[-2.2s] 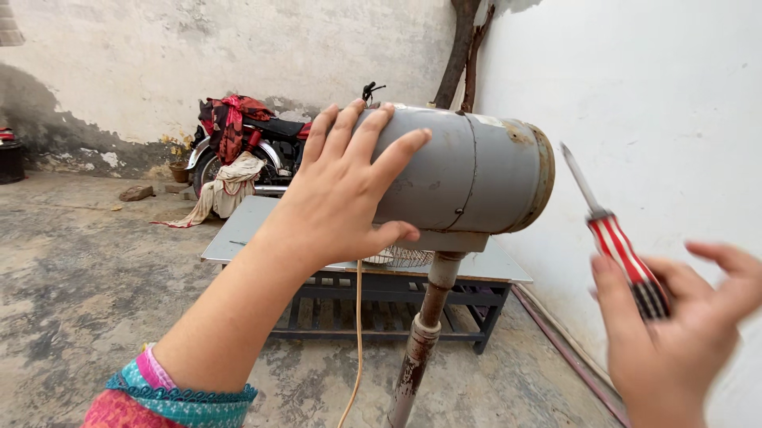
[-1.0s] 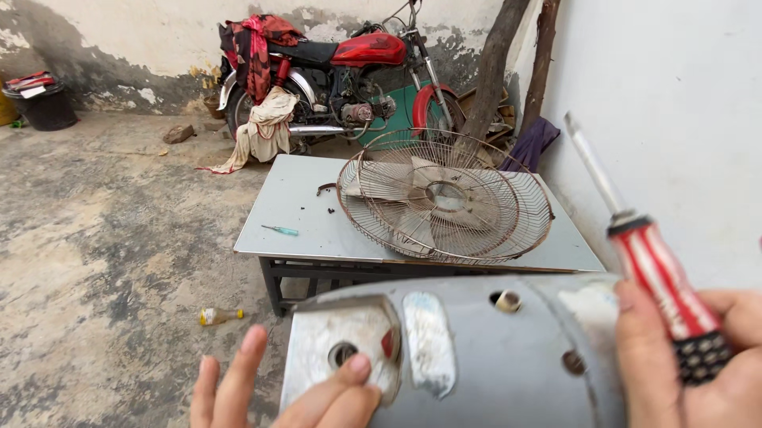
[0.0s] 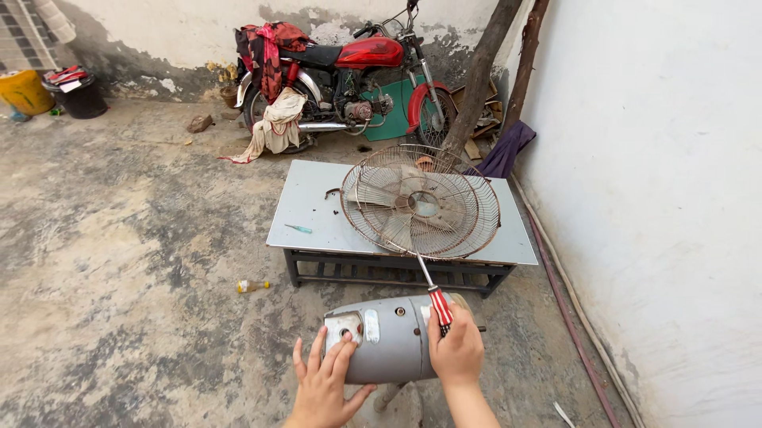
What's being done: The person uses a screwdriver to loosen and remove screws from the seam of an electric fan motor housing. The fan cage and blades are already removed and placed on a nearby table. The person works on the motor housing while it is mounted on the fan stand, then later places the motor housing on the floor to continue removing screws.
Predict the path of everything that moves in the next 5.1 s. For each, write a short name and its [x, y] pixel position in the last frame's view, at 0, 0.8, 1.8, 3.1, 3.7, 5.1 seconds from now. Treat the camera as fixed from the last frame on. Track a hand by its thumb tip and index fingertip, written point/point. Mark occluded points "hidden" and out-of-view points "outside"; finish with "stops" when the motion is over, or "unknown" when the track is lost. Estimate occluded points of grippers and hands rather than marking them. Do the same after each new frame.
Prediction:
screwdriver with stars-and-stripes handle: [437, 298] [443, 284] [338, 167] [362, 152] [358, 154] [389, 157]
grey fan motor housing: [391, 340] [384, 325] hidden hidden hidden hidden
left hand: [372, 386]/[350, 341] [301, 347]/[308, 324] [228, 202]/[232, 190] [323, 155]/[325, 145] [314, 182]/[316, 173] [354, 133]/[357, 130]
right hand: [432, 313]/[453, 305] [436, 301]/[473, 290] [334, 168]/[364, 162] [361, 151]/[377, 155] [357, 154]/[370, 156] [382, 157]/[402, 163]

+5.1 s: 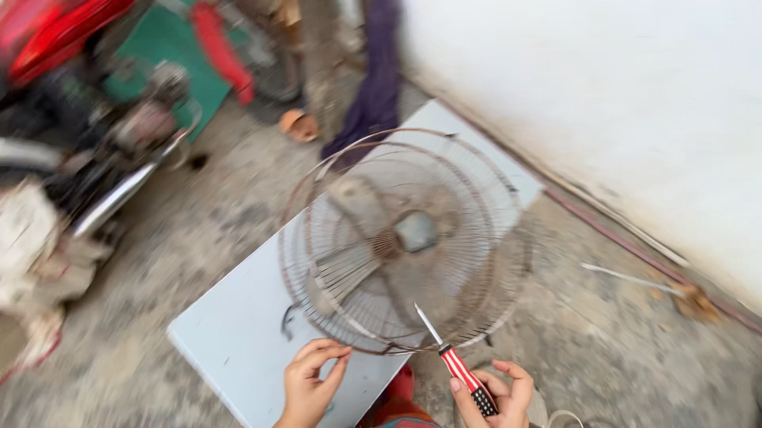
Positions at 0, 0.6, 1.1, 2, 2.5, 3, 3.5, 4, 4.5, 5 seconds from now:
screwdriver with stars-and-stripes handle: [456, 363] outside outside outside outside outside outside outside outside outside
left hand: [345, 358]/[345, 349] outside outside outside outside outside outside outside outside outside
right hand: [455, 383]/[495, 365] outside outside outside outside outside outside outside outside outside

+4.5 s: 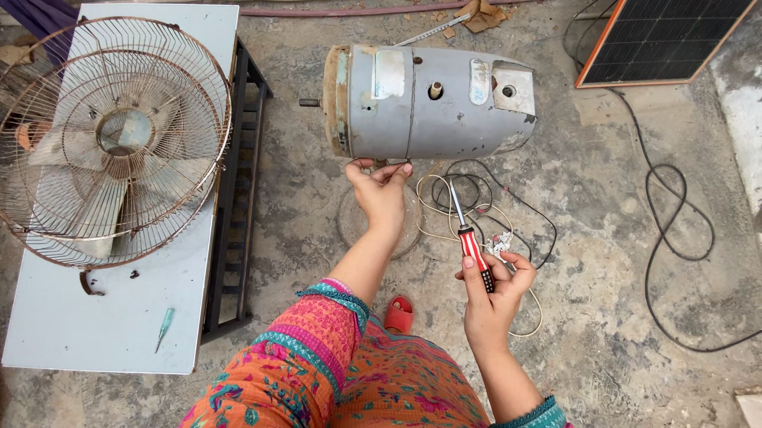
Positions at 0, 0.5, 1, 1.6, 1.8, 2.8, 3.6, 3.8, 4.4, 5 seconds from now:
screwdriver with stars-and-stripes handle: [469, 240] [458, 243] [456, 244] [432, 218] stops
left hand: [405, 166]/[374, 161] [402, 162]/[373, 161] [404, 160]/[376, 164] [399, 158]/[392, 154] [400, 157]/[395, 153] [404, 161]/[393, 148] [407, 162]/[392, 147] [408, 163]/[393, 148] [406, 162]/[395, 151] [408, 164]/[402, 154]
right hand: [468, 264]/[500, 256] [458, 266]/[489, 257] [455, 266]/[485, 258] [431, 236]/[463, 230] [429, 233]/[460, 226] [427, 232]/[455, 228] [421, 238]/[448, 234] [418, 236]/[445, 231] [423, 235]/[453, 232] [424, 241]/[459, 238]

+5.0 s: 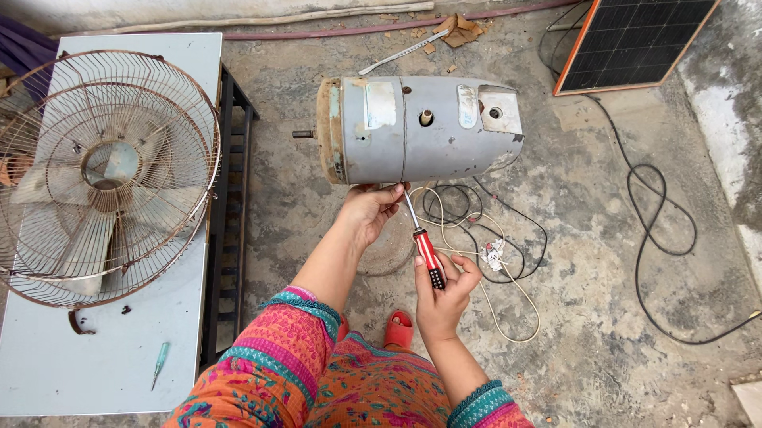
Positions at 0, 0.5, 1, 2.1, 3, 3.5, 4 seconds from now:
left hand: [398, 188]/[392, 178] [398, 187]/[387, 176] [393, 191]/[378, 175] [371, 203]/[363, 162] [358, 167]/[391, 131] stops
right hand: [418, 263]/[452, 258] [412, 267]/[446, 262] [407, 264]/[445, 255] [416, 255]/[446, 256] [409, 258]/[446, 255] [412, 252]/[445, 249] [407, 251]/[443, 255]

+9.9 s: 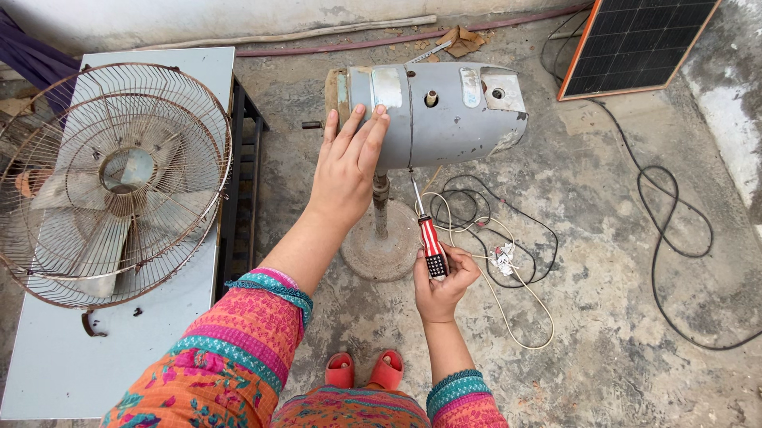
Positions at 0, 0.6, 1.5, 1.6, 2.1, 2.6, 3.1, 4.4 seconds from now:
right hand: [420, 255]/[455, 254] [420, 255]/[455, 254] [416, 252]/[445, 250] [417, 252]/[446, 250] [404, 253]/[441, 246] [425, 247]/[466, 240] [420, 248]/[446, 249] [425, 244]/[457, 243]

